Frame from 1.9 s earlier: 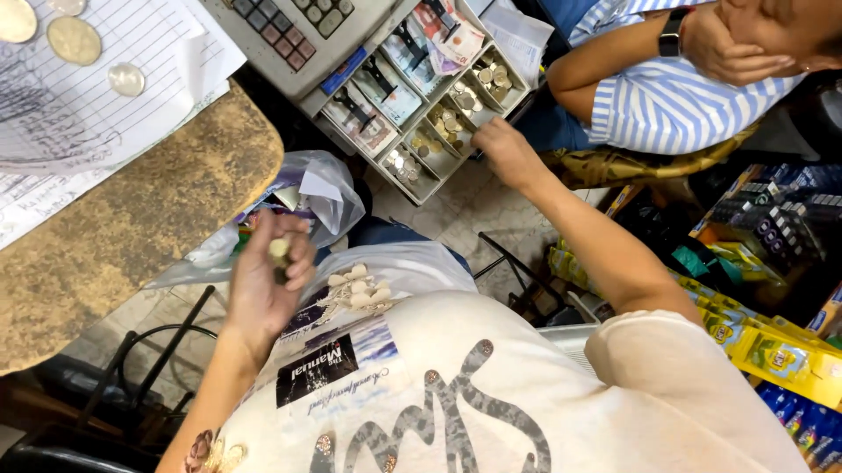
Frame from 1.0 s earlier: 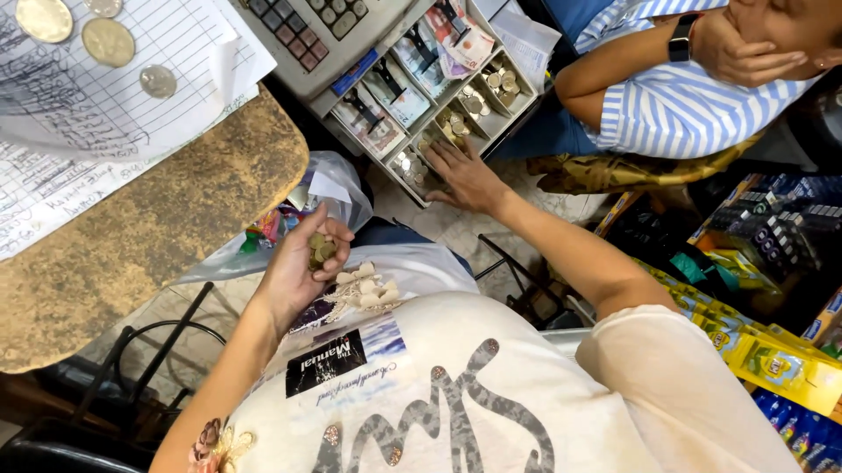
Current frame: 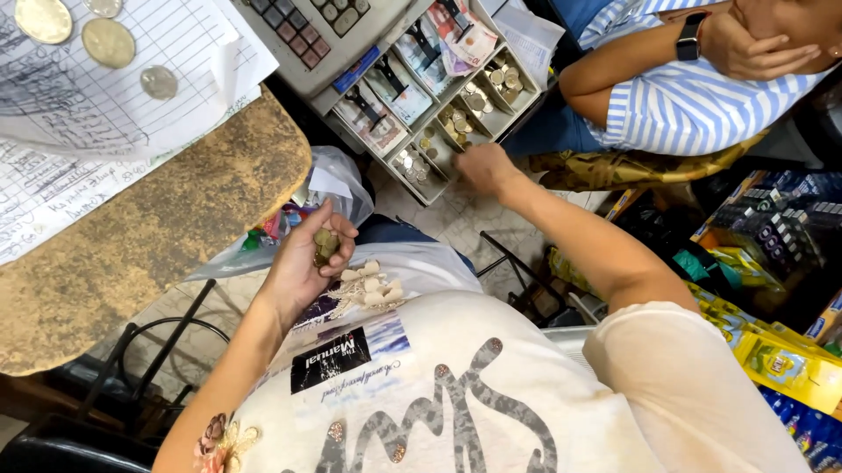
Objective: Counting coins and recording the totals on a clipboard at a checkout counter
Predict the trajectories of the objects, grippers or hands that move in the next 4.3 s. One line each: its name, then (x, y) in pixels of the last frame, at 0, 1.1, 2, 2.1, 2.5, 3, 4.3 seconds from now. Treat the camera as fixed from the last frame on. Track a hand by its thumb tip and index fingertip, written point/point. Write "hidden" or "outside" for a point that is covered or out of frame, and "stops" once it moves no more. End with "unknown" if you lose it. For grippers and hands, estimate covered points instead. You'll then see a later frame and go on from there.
handful of gold coins: (325, 244) (325, 229) (136, 380) (128, 387) (1, 397) hidden hidden
stack of white paper forms: (138, 79) (138, 79) (138, 79) (138, 79) outside outside outside
left hand: (327, 202)/(354, 231) (322, 196)/(367, 189) (113, 367)/(120, 372) (114, 382)/(114, 385) outside outside unknown
right hand: (468, 177)/(472, 173) (412, 194)/(411, 185) outside unknown

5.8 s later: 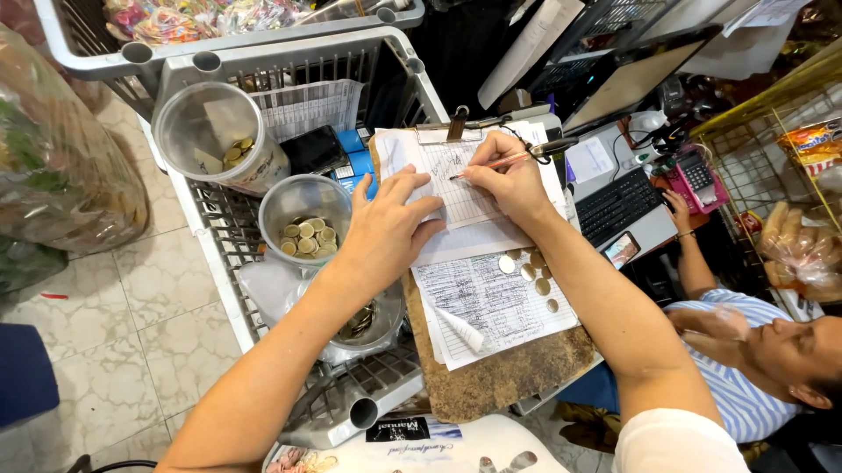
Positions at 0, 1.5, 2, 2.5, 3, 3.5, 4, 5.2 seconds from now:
orange pen with black cap: (510, 159) (510, 155) (512, 154) (516, 155) (523, 174) (581, 216) stops
stack of white paper forms: (463, 191) (463, 191) (463, 191) (463, 191) (475, 200) (489, 197) (507, 198) (603, 282)
left hand: (443, 225)/(439, 207) (444, 224)/(439, 208) (442, 224)/(439, 208) (442, 226)/(439, 209) (441, 235)/(439, 219) (473, 315)/(465, 305) (511, 317)/(484, 218) (546, 425)/(527, 312)
right hand: (463, 169)/(471, 163) (464, 164)/(474, 161) (465, 163)/(474, 160) (468, 160)/(476, 156) (511, 175)/(518, 188) (559, 277)/(562, 271) (532, 310)/(547, 251) (570, 387)/(580, 309)

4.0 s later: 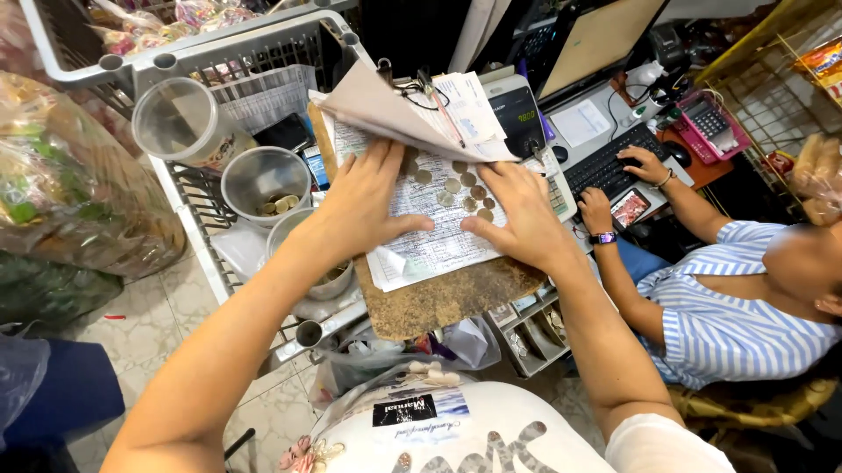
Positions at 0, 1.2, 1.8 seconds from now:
small pile of mixed coins: (460, 188) (460, 188) (442, 232)
left hand: (439, 231)/(404, 145) (462, 311)/(449, 220) (490, 356)/(495, 378)
right hand: (459, 223)/(478, 173) (493, 283)/(496, 210) (471, 316)/(464, 260)

